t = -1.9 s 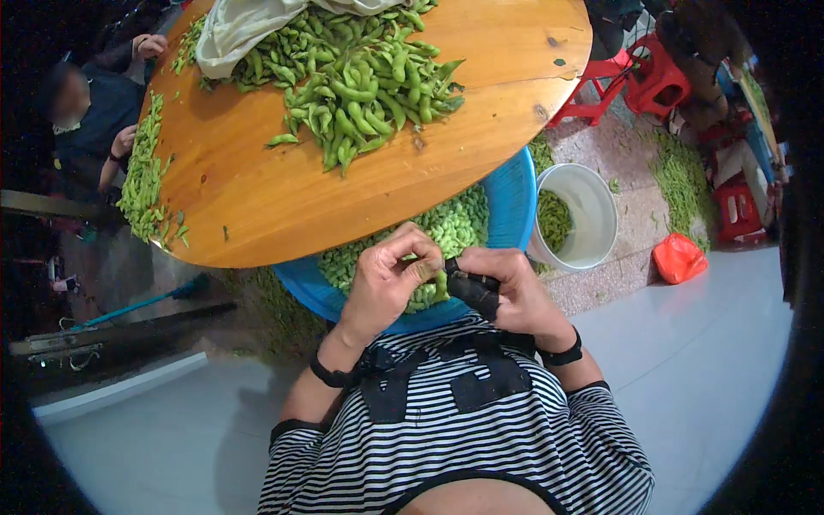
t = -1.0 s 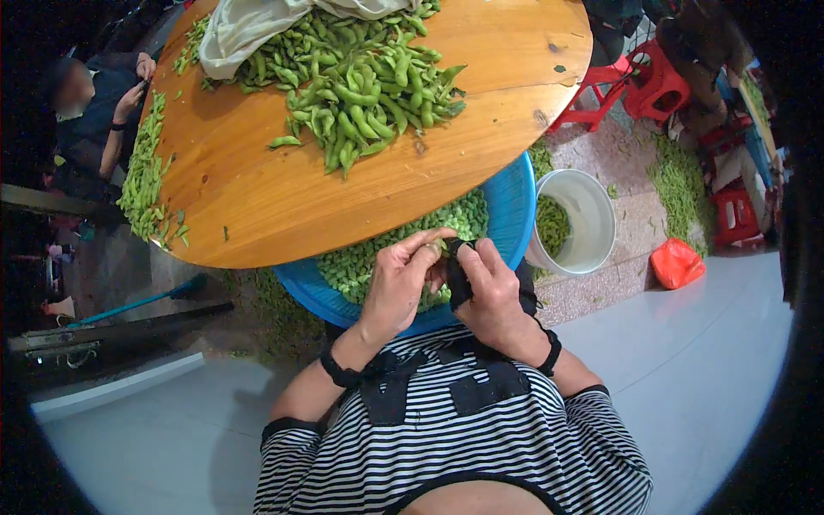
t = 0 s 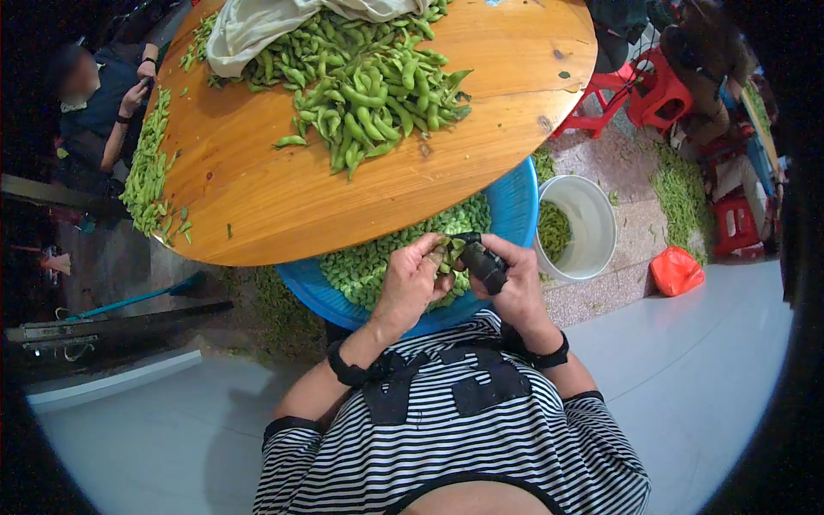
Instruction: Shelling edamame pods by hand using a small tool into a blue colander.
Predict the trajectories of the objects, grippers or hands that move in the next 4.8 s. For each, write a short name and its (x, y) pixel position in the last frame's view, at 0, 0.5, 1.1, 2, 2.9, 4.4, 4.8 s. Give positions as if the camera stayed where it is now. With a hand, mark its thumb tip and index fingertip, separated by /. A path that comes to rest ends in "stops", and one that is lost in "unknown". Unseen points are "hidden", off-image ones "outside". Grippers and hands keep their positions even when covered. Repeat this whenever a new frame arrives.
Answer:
green edamame pod: (449, 251) (446, 247) (578, 192) hidden hidden hidden hidden
green edamame pod: (291, 140) (291, 140) (291, 140) (349, 180) (449, 256) (439, 246) (436, 246)
left hand: (446, 249)/(458, 253) (433, 249)/(448, 240) (372, 256)/(385, 243) (342, 184)/(352, 188) (430, 246)/(435, 259) (438, 250)/(426, 262) (431, 241)/(429, 263)
right hand: (471, 267)/(467, 259) (468, 267)/(464, 245) (606, 231)/(611, 201) (482, 241)/(472, 210) (477, 253)/(464, 253) (451, 257)/(448, 250) (453, 254)/(450, 253)

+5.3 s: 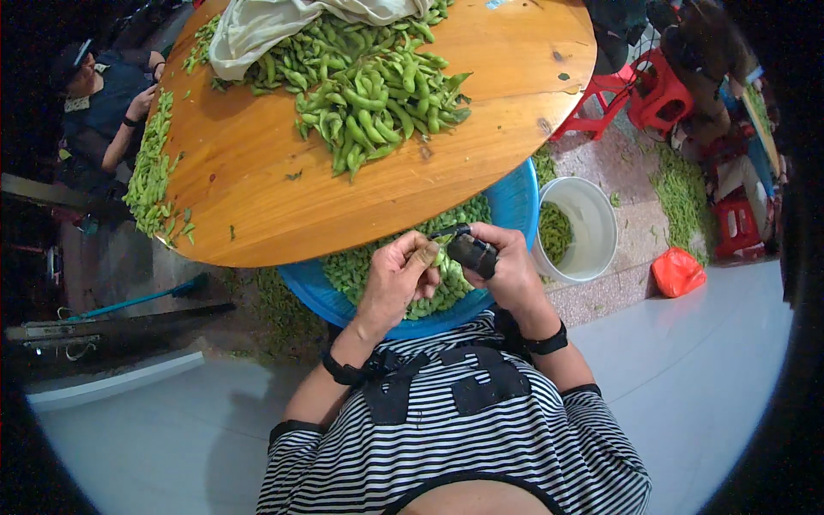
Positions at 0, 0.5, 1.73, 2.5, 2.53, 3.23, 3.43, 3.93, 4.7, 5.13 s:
green edamame pod: hidden hidden (345, 148) (447, 199) (452, 207) (464, 232) (463, 253) (451, 242) (446, 245) (449, 238)
left hand: (436, 246)/(433, 261) (434, 254)/(444, 239) (345, 142)/(334, 140) (426, 206)/(423, 203) (439, 220)/(436, 217) (452, 248)/(445, 245) (446, 264)/(450, 254) (454, 246)/(450, 240) (433, 242)/(450, 230) (439, 240)/(451, 225)
right hand: (458, 255)/(458, 253) (453, 255)/(451, 240) (564, 225)/(566, 199) (484, 241)/(473, 216) (476, 244)/(464, 220) (479, 245)/(469, 237) (485, 264)/(473, 256) (477, 270)/(480, 252) (471, 287)/(466, 253) (466, 275)/(470, 246)

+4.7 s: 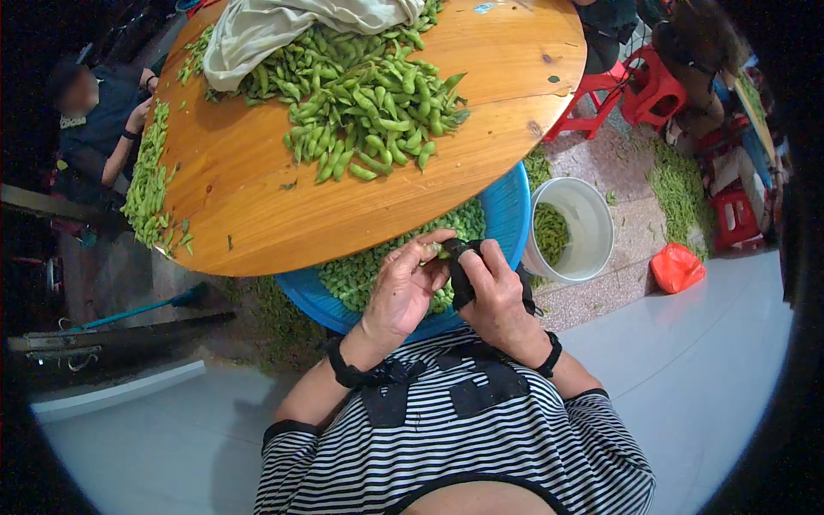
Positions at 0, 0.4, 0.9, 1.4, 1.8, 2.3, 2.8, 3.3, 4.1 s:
green edamame pod: hidden hidden hidden hidden hidden (465, 233) (468, 232) (469, 248) (449, 243)
left hand: (427, 247)/(445, 235) (434, 245)/(446, 230) (444, 257)/(457, 237) (435, 175)/(427, 163) (415, 161)/(419, 149) (458, 235)/(454, 241) (460, 237)/(450, 238) (451, 239)/(456, 245) (449, 242)/(462, 261)
right hand: (467, 291)/(461, 257) (461, 279)/(464, 251) (470, 272)/(472, 250) (586, 236)/(591, 207) (551, 230)/(552, 209) (479, 257)/(476, 236) (488, 270)/(484, 244) (490, 250)/(473, 237) (476, 274)/(475, 253)

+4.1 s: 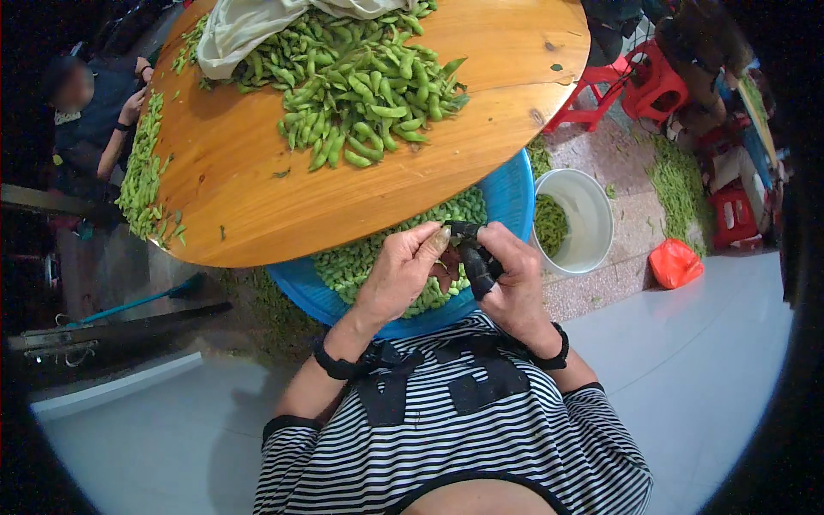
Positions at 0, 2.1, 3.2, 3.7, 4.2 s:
green edamame pod: (358, 160) (451, 222) (460, 253) (453, 249) (447, 247)
left hand: (446, 232)/(459, 251) (447, 233)/(443, 219) (451, 257)/(444, 243) (446, 245)/(453, 264) (444, 246)/(448, 260)
right hand: (474, 265)/(473, 243) (466, 250)/(463, 224) (483, 256)/(470, 255) (472, 273)/(467, 260) (464, 272)/(464, 246)

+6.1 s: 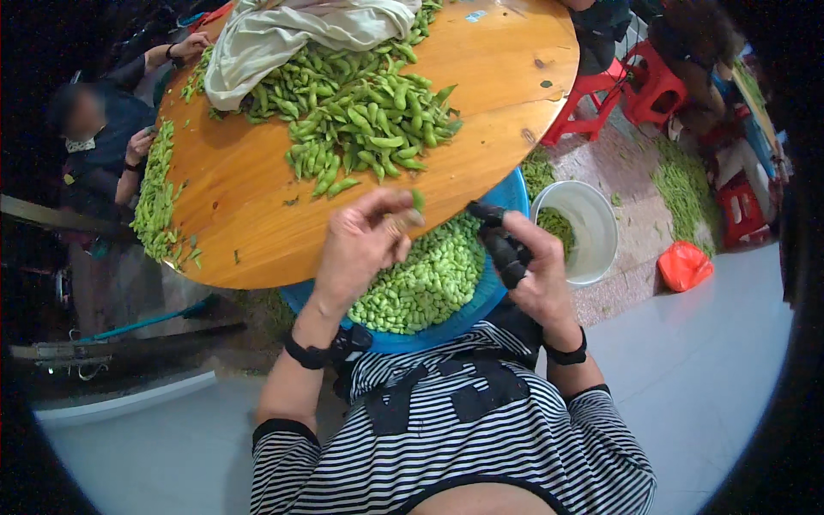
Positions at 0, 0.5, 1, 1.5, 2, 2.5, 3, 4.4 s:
green edamame pod: (417, 202) (452, 241) (459, 270) (448, 258) (440, 259) (439, 257) (441, 259) hidden
green edamame pod: (342, 187) (342, 187) (342, 187) (342, 187) (342, 187) (342, 187) (342, 187) (449, 248)
left hand: (413, 212)/(412, 205) (444, 253)/(438, 249) (448, 272)/(447, 249) (442, 264)/(453, 252) (432, 263)/(445, 246) (441, 262)/(450, 249) (434, 264)/(447, 256) (442, 256)/(439, 255)
right hand: (494, 251)/(489, 223) (471, 274)/(462, 255) (476, 272)/(469, 275) (476, 285)/(470, 262) (452, 294)/(448, 266) (458, 289)/(459, 258) (462, 278)/(458, 259) (467, 277)/(459, 254)

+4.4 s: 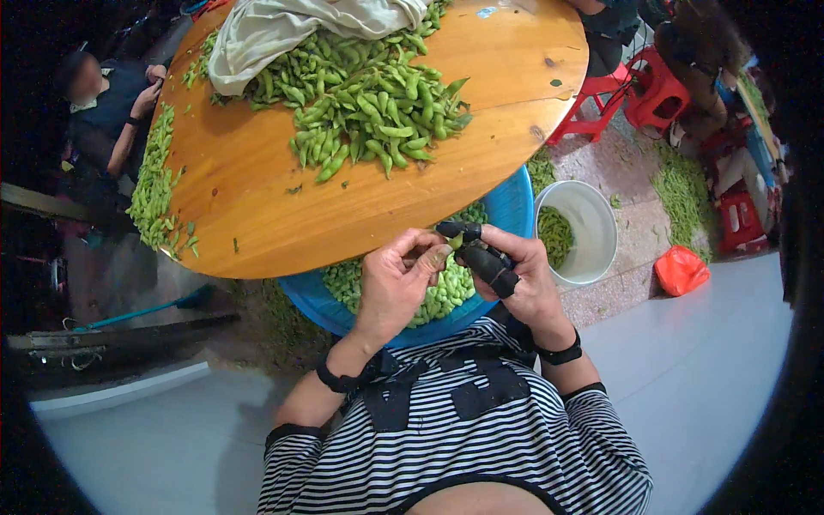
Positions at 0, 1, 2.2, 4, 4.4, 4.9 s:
green edamame pod: (331, 167) (331, 167) (331, 167) (453, 246) (457, 242) (444, 248)
left hand: (448, 250)/(444, 249) (447, 260)/(440, 266) (407, 255)/(415, 245) (448, 255)/(441, 248) (450, 252)/(442, 246) (441, 255)/(448, 254)
right hand: (473, 272)/(465, 248) (466, 273)/(465, 261) (585, 236)/(584, 204) (482, 279)/(472, 255) (484, 278)/(475, 251) (459, 287)/(460, 254)

